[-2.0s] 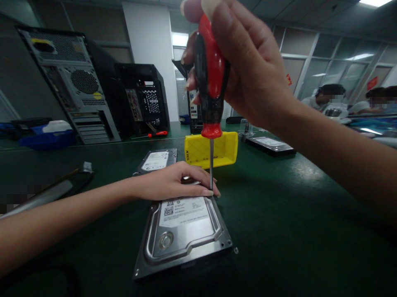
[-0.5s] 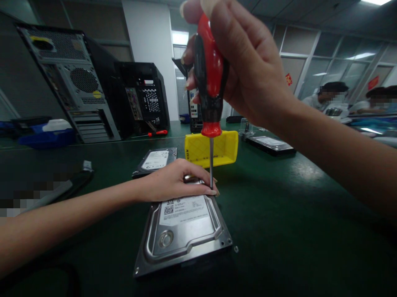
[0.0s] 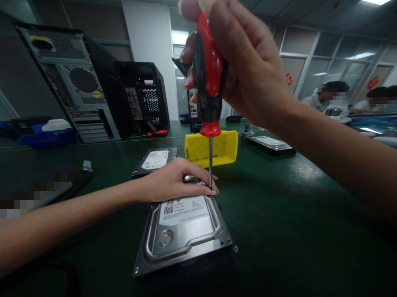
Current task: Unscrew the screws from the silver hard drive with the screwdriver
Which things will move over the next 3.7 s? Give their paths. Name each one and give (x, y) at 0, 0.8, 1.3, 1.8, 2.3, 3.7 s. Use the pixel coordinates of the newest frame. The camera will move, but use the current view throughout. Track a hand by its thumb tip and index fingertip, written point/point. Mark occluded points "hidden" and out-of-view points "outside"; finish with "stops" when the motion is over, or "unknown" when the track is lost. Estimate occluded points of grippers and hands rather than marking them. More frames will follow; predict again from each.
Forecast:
right hand: (216, 16)/(184, 10) (214, 26)/(178, 14) (207, 38)/(197, 35) (213, 32)/(189, 27) (215, 33)/(185, 10) (213, 32)/(184, 11)

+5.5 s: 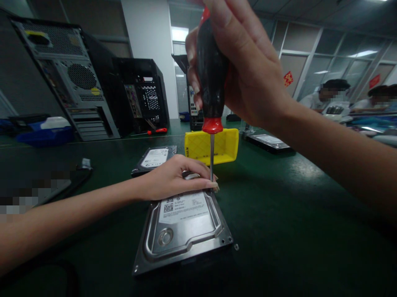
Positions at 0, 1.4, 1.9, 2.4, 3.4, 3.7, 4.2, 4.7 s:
red and black screwdriver: (212, 92) (212, 90) (211, 88) (209, 86) (213, 82) (211, 83) (212, 85) (218, 86)
left hand: (214, 188)/(217, 192) (213, 187)/(216, 191) (214, 187)/(217, 191) (214, 189)/(218, 189) (220, 187)/(220, 183) stops

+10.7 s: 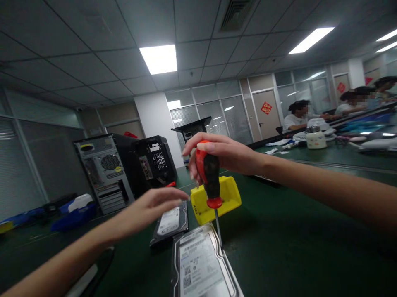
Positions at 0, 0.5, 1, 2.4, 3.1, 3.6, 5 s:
red and black screwdriver: (212, 186) (205, 189) (202, 189) (202, 191) (201, 191) (201, 192) (204, 190)
silver hard drive: (200, 266) (203, 270) (203, 268) (201, 268) (201, 268) (202, 274) (201, 281)
left hand: (182, 202)/(189, 200) (233, 290)/(230, 243) (233, 287)/(232, 251) (196, 231)/(204, 220) (201, 232)/(214, 226) (212, 250)/(220, 232) (225, 242)/(223, 244)
right hand: (203, 146)/(186, 156) (194, 150)/(190, 157) (195, 148)/(181, 157) (192, 148)/(180, 161) (190, 149)/(181, 163) (195, 150)/(178, 165) (194, 149)/(186, 157)

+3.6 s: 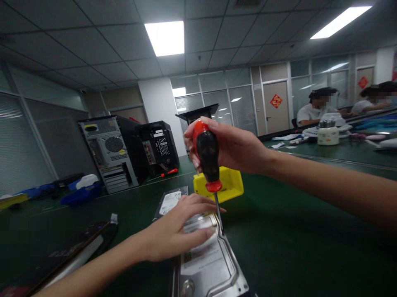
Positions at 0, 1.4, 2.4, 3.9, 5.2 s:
red and black screwdriver: (212, 169) (214, 168) (212, 168) (199, 172) (197, 176)
silver hard drive: (203, 252) (203, 258) (203, 258) (205, 256) (222, 249)
left hand: (215, 231)/(223, 215) (229, 225)/(225, 226) (199, 201)/(227, 208) (171, 290)/(174, 285) (190, 270)/(183, 267)
right hand: (208, 122)/(187, 139) (206, 121)/(195, 132) (202, 124)/(195, 136) (188, 133)/(190, 145) (186, 140)/(190, 155)

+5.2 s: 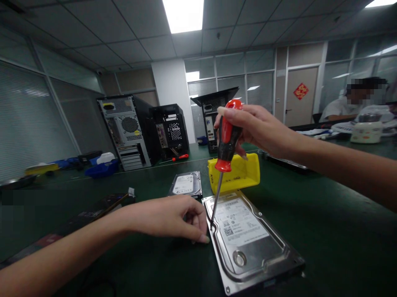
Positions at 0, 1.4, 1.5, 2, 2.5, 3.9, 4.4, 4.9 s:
red and black screwdriver: (225, 154) (221, 153) (220, 154) (215, 153) (211, 154) (207, 153) (206, 155) (207, 156)
left hand: (210, 246)/(202, 242) (210, 232)/(211, 224) (210, 231)/(211, 225) (210, 231)/(211, 223) (210, 230)/(211, 222) (219, 215)/(220, 209) (220, 216)/(223, 210) (221, 216)/(223, 211)
right hand: (221, 109)/(218, 132) (221, 117)/(204, 113) (220, 117)/(201, 107) (213, 116)/(192, 108) (203, 121)/(190, 112) (193, 118)/(197, 127) (174, 112)/(192, 126) (191, 101)/(185, 114)

